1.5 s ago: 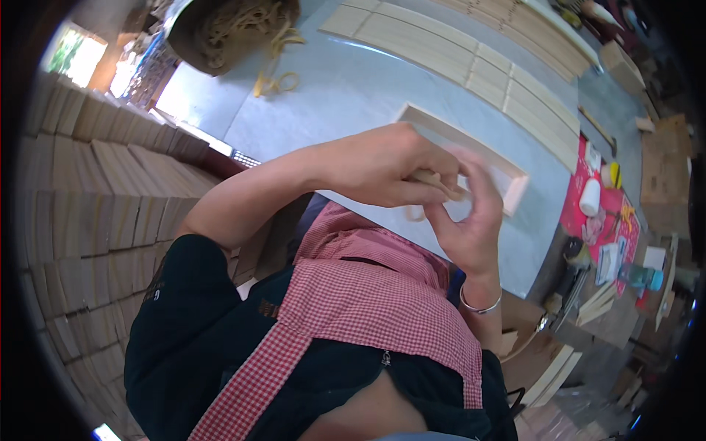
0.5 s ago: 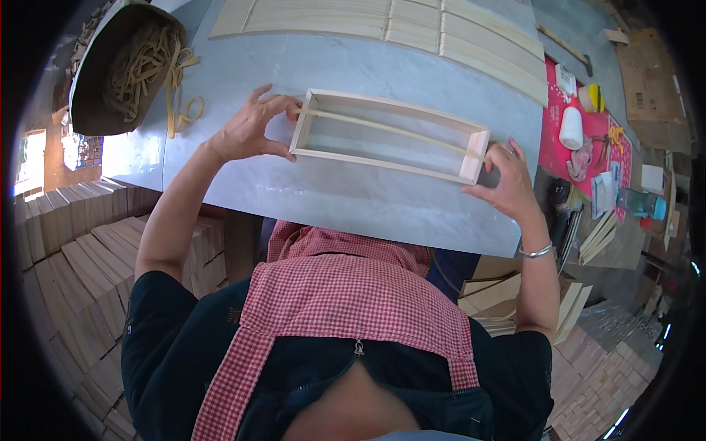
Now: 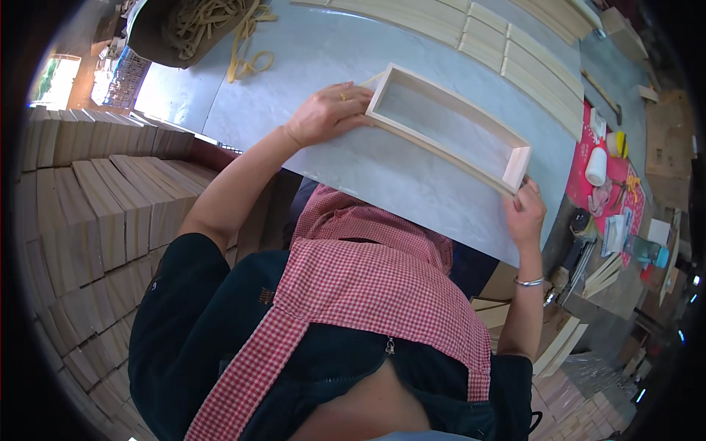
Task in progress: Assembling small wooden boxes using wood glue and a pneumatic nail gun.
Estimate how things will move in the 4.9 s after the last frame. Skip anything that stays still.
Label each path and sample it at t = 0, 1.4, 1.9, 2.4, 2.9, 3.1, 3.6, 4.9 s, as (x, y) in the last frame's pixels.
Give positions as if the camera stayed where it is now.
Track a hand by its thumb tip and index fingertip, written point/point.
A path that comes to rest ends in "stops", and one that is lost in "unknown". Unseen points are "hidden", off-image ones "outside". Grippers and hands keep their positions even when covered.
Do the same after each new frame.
tan rubber band: (436, 154) (429, 157) (423, 157) (419, 159) hidden hidden hidden hidden
rectangular wooden box frame: (449, 129) (436, 133) stops
white glue bottle with red nozzle: (597, 166) (597, 166) (597, 166) (597, 166) (597, 166) (595, 161) (576, 155) (433, 111)
left hand: (360, 127)/(363, 114) (345, 137)/(358, 72) (340, 136)/(356, 75) (337, 126)/(348, 97) (334, 134)/(343, 101) (332, 135)/(339, 103) (365, 142)/(362, 108) (371, 143)/(366, 108)
right hand: (503, 196)/(512, 201) (500, 195)/(525, 151) (487, 193)/(511, 141) (491, 188)/(499, 174) (561, 164)/(578, 160) (589, 163)/(601, 175) (584, 168)/(591, 166) (422, 118)/(461, 97)

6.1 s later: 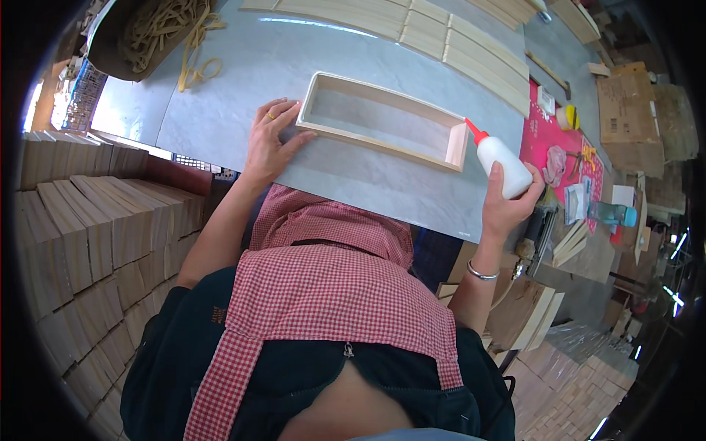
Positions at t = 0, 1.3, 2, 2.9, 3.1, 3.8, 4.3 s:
white glue bottle with red nozzle: (502, 164) (365, 158) (465, 208) (556, 131) (546, 136) (547, 142) (547, 142)
wide thin wooden panel: hidden hidden hidden hidden hidden (471, 344) (496, 358)
left hand: (309, 134)/(303, 104) (320, 133)/(311, 101) (311, 131)/(305, 101) (280, 136)/(278, 109) (273, 136)/(270, 109) (267, 112)/(254, 96) (298, 129)/(289, 102)
right hand: (495, 165)/(524, 164) (361, 164)/(399, 142) (461, 209)/(493, 204) (545, 134)/(556, 147) (537, 132)/(547, 143) (457, 336)/(451, 353) (491, 348)/(495, 364)

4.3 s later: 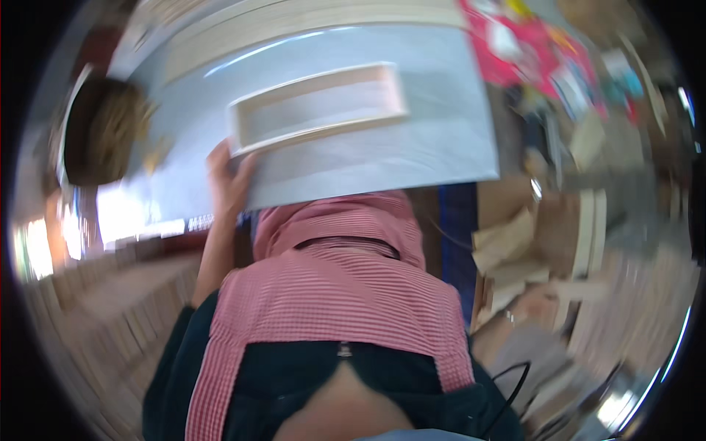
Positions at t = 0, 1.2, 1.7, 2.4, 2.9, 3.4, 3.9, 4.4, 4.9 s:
wide thin wooden panel: (557, 291) (304, 116) (311, 115) stops
narrow wooden strip: hidden hidden hidden hidden (603, 150) (345, 73) (312, 76) (315, 78) (311, 74)
left hand: (253, 158)/(235, 140) (247, 159)/(240, 153) (242, 163)/(238, 160) (208, 178)/(205, 174) (171, 186)/(185, 190) (241, 99)/(225, 58) (236, 100)/(237, 94) (241, 101)/(241, 94) (233, 92)/(236, 89)
right hand: (548, 282)/(559, 297) (371, 114)/(358, 83) (415, 122)/(416, 117) (551, 102)/(553, 98) (585, 152)/(585, 160) (442, 80)/(435, 69) (397, 60)/(390, 55) (397, 63)/(389, 58) (399, 54)/(396, 51)

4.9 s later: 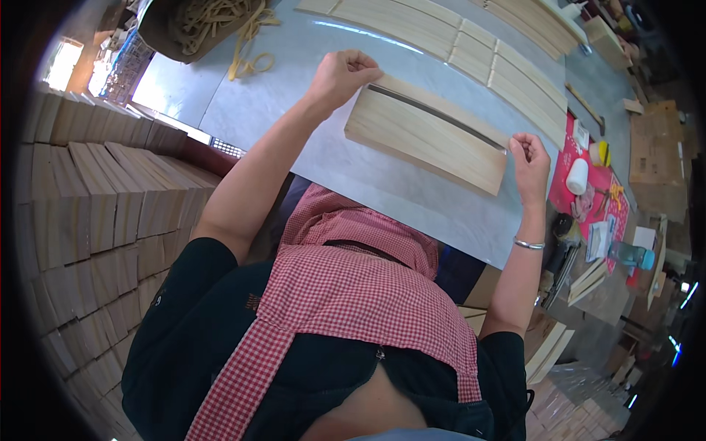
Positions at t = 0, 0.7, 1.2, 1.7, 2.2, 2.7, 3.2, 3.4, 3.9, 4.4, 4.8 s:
yellow pneumatic nail gun: (563, 248) (563, 248) (563, 248) (563, 248) (563, 248) (563, 248) (563, 248) (563, 248) (562, 244) (575, 248) (542, 235)
left hand: (375, 70)/(376, 68) (361, 81)/(359, 77) (353, 90)/(353, 89) (380, 93)/(372, 58) (456, 185)/(468, 156) (453, 182)/(465, 156) (456, 182)/(465, 158) (458, 182)/(465, 158) (469, 181)/(470, 157) (478, 179)/(481, 154) (478, 184)/(485, 155)
right hand: (513, 142)/(511, 138) (511, 151)/(508, 151) (506, 164)/(505, 162) (500, 167)/(505, 160) (489, 166)/(498, 158) (492, 199)/(497, 189) (484, 200)/(486, 211) (487, 205)/(488, 210) (548, 261)/(566, 261) (562, 261)/(566, 260) (526, 247)/(531, 251)

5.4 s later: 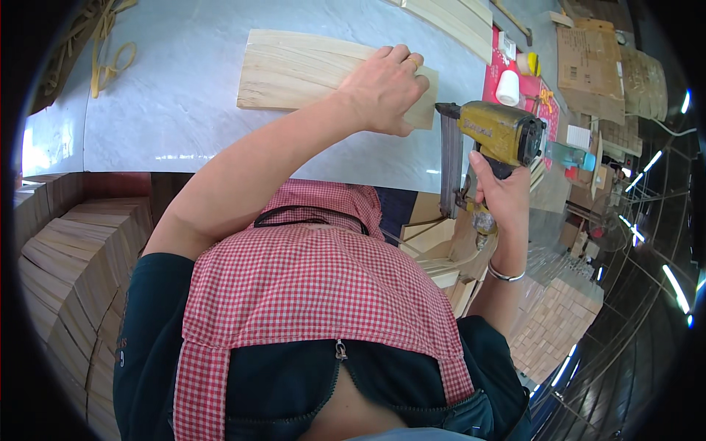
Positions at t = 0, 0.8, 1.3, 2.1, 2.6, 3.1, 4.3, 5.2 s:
rectangular wooden box frame: (334, 83) (334, 83) (334, 83) (363, 83) (356, 78) (355, 78) (341, 82) (333, 85)
wide thin wooden panel: (334, 84) (334, 84) (334, 84) (362, 83) (358, 81) (356, 79) (335, 81) (326, 89)
narrow wooden strip: (340, 45) (340, 45) (340, 45) (370, 50) (366, 49) (369, 50) (352, 48) (337, 46)
yellow pneumatic nail gun: (492, 141) (494, 106) (492, 99) (462, 140) (460, 140) (401, 136) (393, 108) (409, 62)
left hand: (406, 114)/(409, 83) (404, 120)/(406, 88) (400, 123)/(411, 80) (317, 93)/(327, 57) (295, 103)/(298, 64) (299, 114)/(301, 65) (306, 113)/(314, 33) (302, 60)/(288, 52)
right hand: (473, 158)/(477, 164) (479, 121)/(483, 129) (480, 114)/(484, 123) (444, 161)/(453, 159) (434, 169)/(447, 158) (375, 174)/(388, 152) (368, 146)/(383, 120) (385, 99)/(404, 76)

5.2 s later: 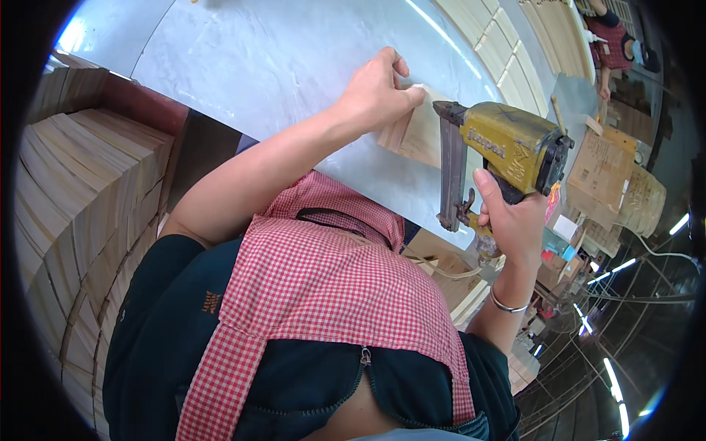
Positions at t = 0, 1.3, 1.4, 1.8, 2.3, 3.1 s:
rectangular wooden box frame: (432, 132) (449, 136) (449, 136) (446, 138) (443, 139) (388, 60)
wide thin wooden panel: (432, 137) (455, 140) (455, 140) (457, 146) (455, 145) (399, 69)
narrow wooden strip: (447, 99) (454, 108) (454, 108) (457, 111) (454, 111) (365, 39)
yellow pneumatic nail gun: (505, 154) (533, 148) (542, 160) (531, 171) (527, 165) (497, 223)
left hand: (416, 95)/(401, 77) (434, 112)/(425, 79) (452, 134)/(461, 97) (434, 162)/(466, 122) (436, 162)/(465, 124) (352, 46)/(351, 40)
right hand: (479, 174)/(494, 160) (509, 163)/(518, 162) (522, 171)/(527, 174) (514, 184)/(518, 183) (511, 180)/(515, 179) (486, 238)/(502, 234)

